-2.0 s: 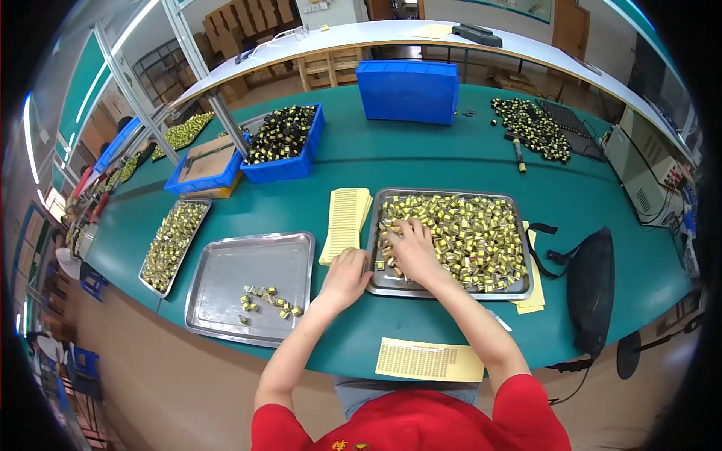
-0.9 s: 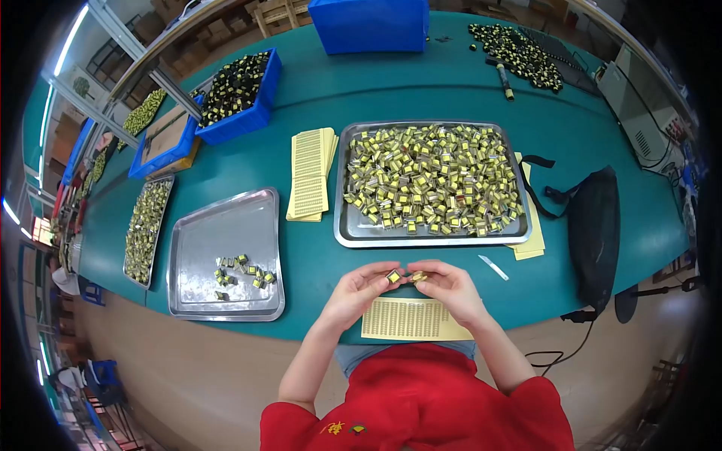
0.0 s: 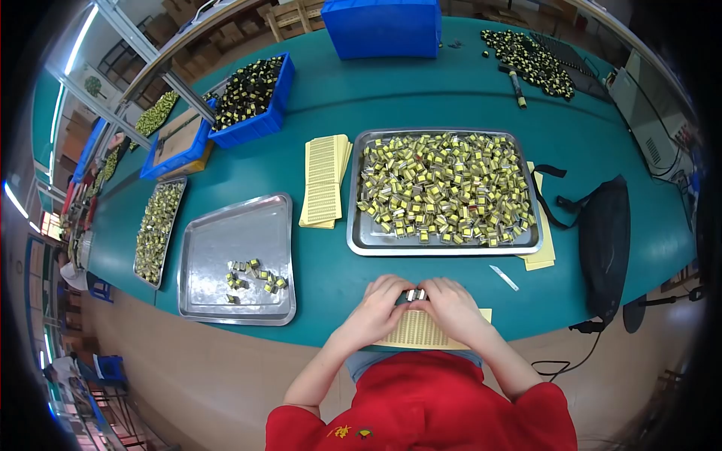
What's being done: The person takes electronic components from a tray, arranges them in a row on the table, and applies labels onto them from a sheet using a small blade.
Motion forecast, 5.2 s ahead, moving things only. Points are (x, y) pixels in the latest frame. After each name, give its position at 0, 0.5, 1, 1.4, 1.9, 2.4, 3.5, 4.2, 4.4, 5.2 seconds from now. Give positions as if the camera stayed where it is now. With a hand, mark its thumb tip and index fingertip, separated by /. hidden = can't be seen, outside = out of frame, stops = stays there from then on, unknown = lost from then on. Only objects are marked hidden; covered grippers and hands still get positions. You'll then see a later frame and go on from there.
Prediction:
small yellow and silver transformer: hidden hidden (412, 245) (410, 285) (401, 290) stops
small yellow and silver transformer: hidden hidden (433, 248) (442, 289) (438, 293) (434, 295) stops
small yellow and silver transformer: hidden hidden hidden hidden hidden hidden hidden (402, 263) (395, 278) (391, 293)
small yellow and silver transformer: hidden hidden hidden hidden hidden hidden hidden (439, 267) (439, 279) (440, 294)
left hand: (408, 304)/(412, 288) (394, 228)/(398, 218) (408, 253)/(408, 234) (403, 283)/(413, 273) (398, 297)/(400, 275) (403, 301)/(413, 283) (400, 245)/(397, 232) (392, 261)/(405, 248) (385, 281)/(394, 267) (391, 303)/(398, 285)
right hand: (417, 301)/(424, 290) (430, 226)/(420, 219) (440, 241)/(429, 240) (449, 278)/(435, 278) (442, 296)/(436, 278) (431, 302)/(428, 280) (437, 243)/(424, 237) (445, 274)/(437, 260) (445, 286)/(436, 271) (443, 303)/(438, 288)

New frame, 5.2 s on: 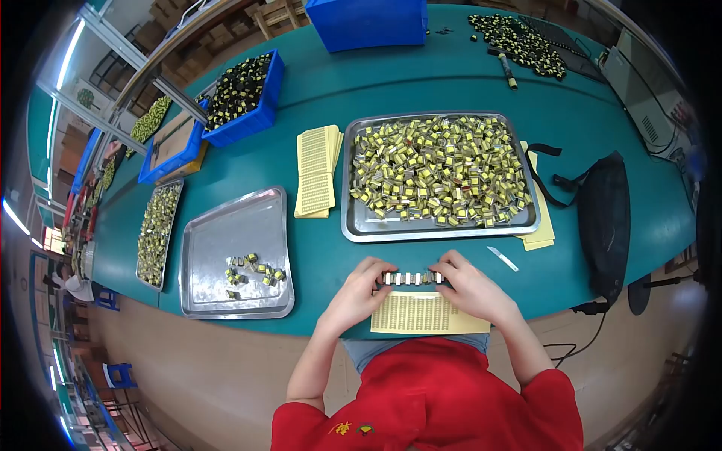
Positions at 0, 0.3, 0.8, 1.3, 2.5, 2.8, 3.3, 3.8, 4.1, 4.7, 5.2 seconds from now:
small yellow and silver transformer: hidden hidden hidden hidden (428, 282) (432, 285) (446, 281) stops
left hand: (388, 289)/(394, 270) (392, 286)/(396, 272) (387, 264)/(382, 252) (382, 221)/(370, 210) (371, 282)/(377, 269) (368, 284)/(372, 269) (372, 286)/(374, 271) (372, 283)/(377, 266) (375, 286)/(381, 268) (380, 288)/(383, 268) (450, 288)/(450, 268)
right hand: (441, 287)/(435, 271) (431, 288)/(430, 272) (433, 278)/(432, 263) (409, 223)/(405, 219) (432, 288)/(424, 275) (433, 286)/(425, 277) (441, 291)/(437, 272) (451, 286)/(449, 269) (449, 285)/(447, 270) (482, 270)/(484, 257) (508, 264)/(509, 258)

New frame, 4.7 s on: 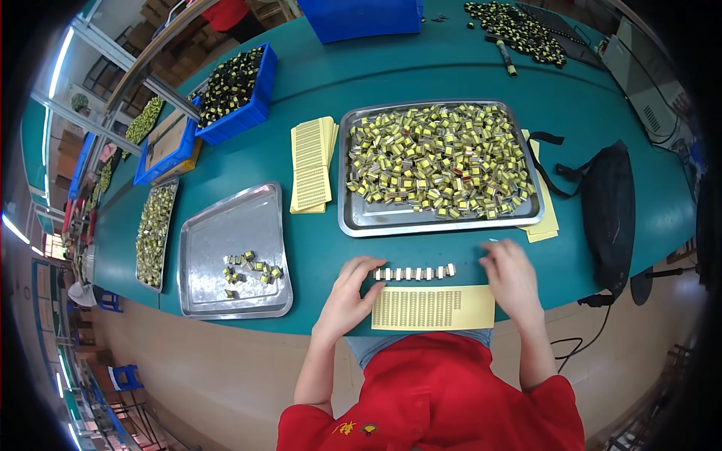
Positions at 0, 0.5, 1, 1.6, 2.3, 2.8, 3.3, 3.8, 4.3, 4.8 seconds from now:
small metal blade: (495, 242) (500, 247) (476, 302) (466, 318) (464, 307) (462, 303) (463, 308) (463, 305) (463, 298) (464, 296)
left hand: (380, 285)/(383, 263) (452, 283)/(452, 263) (444, 329)/(450, 310) (443, 328)/(453, 307) stops
right hand: (485, 264)/(487, 250) (511, 256)/(513, 251) (479, 319)/(482, 313) (464, 337)/(470, 321) (463, 329)/(468, 312) (464, 325)/(467, 308) (468, 328)/(468, 313) (464, 326)/(467, 311) (464, 319)/(468, 304) (464, 316)/(467, 301)

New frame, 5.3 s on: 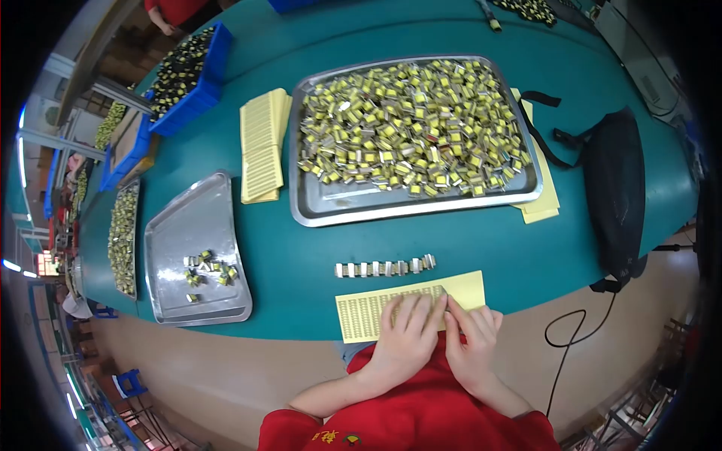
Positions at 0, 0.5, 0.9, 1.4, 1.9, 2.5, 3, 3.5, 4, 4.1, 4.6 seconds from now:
small metal blade: (444, 297) (445, 301) (440, 306) (439, 304) (450, 289) (353, 257) (354, 262) stops
strip of small printed labels: hidden (438, 300) (437, 299) (433, 299) (440, 286) (350, 263) stops
left hand: (428, 330)/(443, 297) (426, 329)/(430, 304) (425, 327)/(429, 306) (427, 328)/(428, 307) (424, 328)/(425, 310) (343, 286)/(323, 264) (341, 285)/(328, 262) unknown
right hand: (448, 315)/(451, 300) (446, 319)/(451, 306) (441, 321)/(446, 321) (441, 321)/(444, 317) (452, 307)/(456, 300) (369, 255)/(361, 252) (366, 259)/(361, 255) stops

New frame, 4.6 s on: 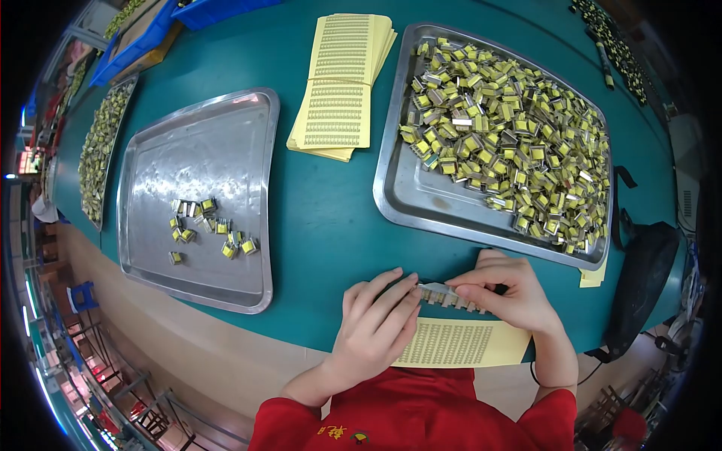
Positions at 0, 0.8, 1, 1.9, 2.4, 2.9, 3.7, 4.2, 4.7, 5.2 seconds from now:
small metal blade: (439, 288) (457, 290) (453, 293) (451, 291) (451, 287) (468, 296) (461, 294) (461, 293) (477, 294) (473, 294)
strip of small printed labels: (433, 292) (451, 294) (448, 297) (447, 295) (447, 292) (465, 301) (458, 298) (458, 298) (474, 299) (470, 299)
left hand: (408, 308)/(417, 294) (407, 316)/(422, 300) (409, 317)/(426, 302) (409, 320)/(429, 301) (407, 321)/(431, 301) (413, 323)/(436, 304) (412, 323)/(437, 304) (413, 324)/(442, 303) (415, 325)/(441, 305) (420, 330)/(448, 310)
right hand: (459, 294)/(450, 284) (473, 293)/(468, 287) (470, 296)/(464, 290) (469, 293)/(461, 289) (471, 288)/(465, 284) (484, 296)/(480, 293) (478, 298)/(474, 293) (479, 296)/(474, 289) (494, 292)/(490, 291) (490, 297)/(486, 295)

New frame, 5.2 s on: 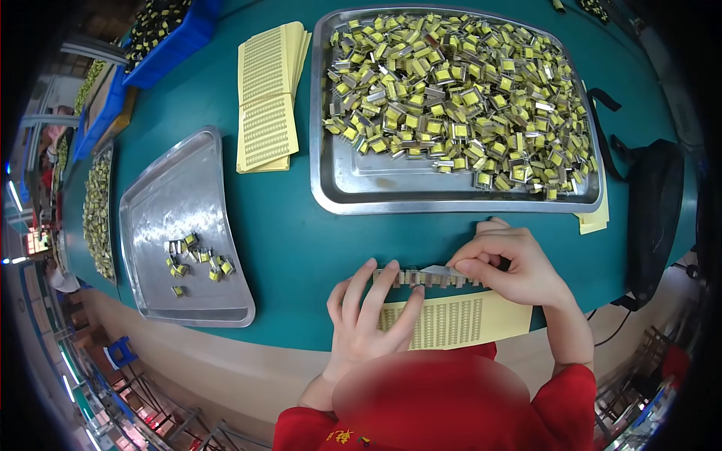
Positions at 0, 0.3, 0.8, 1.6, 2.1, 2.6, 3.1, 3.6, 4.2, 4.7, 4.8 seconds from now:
small metal blade: (441, 269) (439, 269) (439, 270) (456, 271) (452, 271) (451, 271) (452, 270) (467, 266) stops
strip of small printed labels: (439, 275) (438, 275) (438, 275) (456, 277) (451, 277) (450, 277) (452, 276) (468, 272) stops
left hand: (397, 316)/(419, 291) (397, 316)/(419, 290) (398, 314)/(425, 285) (407, 316)/(424, 283) (410, 321)/(435, 292) (411, 321)/(439, 289) (408, 318)/(440, 288) (408, 317)/(438, 288) (413, 318)/(445, 292) (415, 318)/(450, 290) (415, 317)/(451, 290)
right hand: (460, 268)/(456, 267) (458, 268)/(456, 268) (459, 267)/(456, 268) (473, 268)/(470, 263) (469, 273)/(467, 267) (470, 271)/(467, 268) (471, 271)/(468, 268) (486, 261)/(482, 262) (482, 268)/(479, 265) stops

